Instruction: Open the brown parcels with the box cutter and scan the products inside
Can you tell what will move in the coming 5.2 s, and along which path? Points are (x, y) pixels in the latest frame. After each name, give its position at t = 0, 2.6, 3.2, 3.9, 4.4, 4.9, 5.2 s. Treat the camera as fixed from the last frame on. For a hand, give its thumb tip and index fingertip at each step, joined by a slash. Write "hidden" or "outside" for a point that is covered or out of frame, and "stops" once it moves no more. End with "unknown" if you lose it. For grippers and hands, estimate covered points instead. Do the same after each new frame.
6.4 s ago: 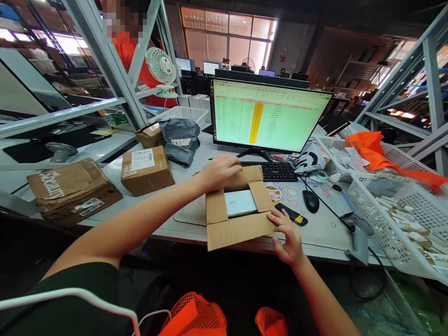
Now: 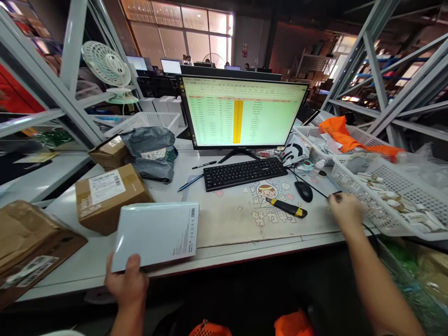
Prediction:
taped brown parcel with white label: (112, 198) (213, 222) (159, 240) (158, 237) (152, 253) stops
black and yellow box cutter: (287, 207) (287, 207) (287, 207) (287, 207) (283, 207) (206, 268) (203, 259)
grey handheld barcode scanner: hidden (302, 257) (337, 203) (338, 208) stops
left hand: (138, 251)/(127, 249) (216, 240)/(163, 215) (178, 240)/(175, 200) (177, 239)/(172, 205) (186, 265)/(172, 236) (169, 272)/(169, 241) (168, 270)/(171, 240)
right hand: (324, 195)/(325, 197) (292, 280)/(285, 257) (335, 203)/(341, 206) (262, 173)/(267, 172) (284, 212)/(284, 204) (214, 277)/(207, 257) (212, 266)/(206, 247)

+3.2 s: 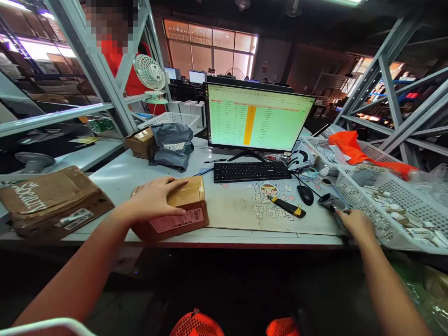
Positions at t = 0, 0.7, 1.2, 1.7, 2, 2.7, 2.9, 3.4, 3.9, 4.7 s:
taped brown parcel with white label: (171, 208) (171, 204) (167, 211) (167, 214) (167, 214) (174, 214) (173, 213) (178, 217) (160, 211) (184, 208)
black and yellow box cutter: (287, 206) (287, 206) (282, 205) (206, 234) (204, 227) (206, 236) (206, 235) (255, 207) (263, 218) (216, 234)
left hand: (185, 211)/(188, 181) (185, 210)/(185, 183) (191, 227)/(182, 204) (177, 230)/(180, 207) (176, 229)/(181, 207) (179, 228)/(186, 216) (179, 227)/(186, 216) (163, 235)/(175, 225) (117, 211)/(124, 208) (191, 224)/(186, 217)
right hand: (334, 208)/(340, 212) (266, 172)/(271, 173) (282, 208)/(283, 202) (212, 241)/(208, 225) (211, 233)/(208, 218) (211, 246)/(208, 229) (212, 245)/(210, 228) (255, 214)/(255, 203) (263, 221)/(265, 210) (222, 241)/(220, 225)

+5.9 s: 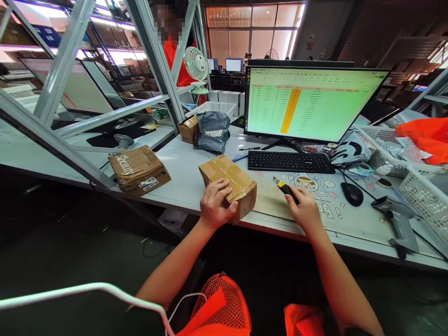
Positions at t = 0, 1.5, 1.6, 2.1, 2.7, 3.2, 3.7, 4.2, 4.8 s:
taped brown parcel with white label: (228, 186) (257, 195) (257, 195) (261, 196) (265, 190) (265, 187) (269, 185) (267, 195) (269, 189)
black and yellow box cutter: (287, 190) (260, 193) (259, 192) (337, 200) (274, 194) (283, 192) (333, 195) (337, 192) (337, 192)
left hand: (234, 202)/(231, 192) (248, 208)/(244, 196) (248, 208)/(244, 196) (247, 208)/(243, 197) (262, 209)/(262, 202) (259, 206)/(260, 198) (267, 184)/(267, 181) (272, 186)/(282, 174) (265, 157)/(268, 161)
right hand: (288, 196)/(288, 187) (263, 195)/(267, 196) (264, 194)/(269, 196) (334, 201)/(341, 208) (282, 199)/(283, 195) (288, 198)/(290, 193) (335, 195)/(334, 193) (292, 185)/(290, 174) (301, 196)/(300, 189)

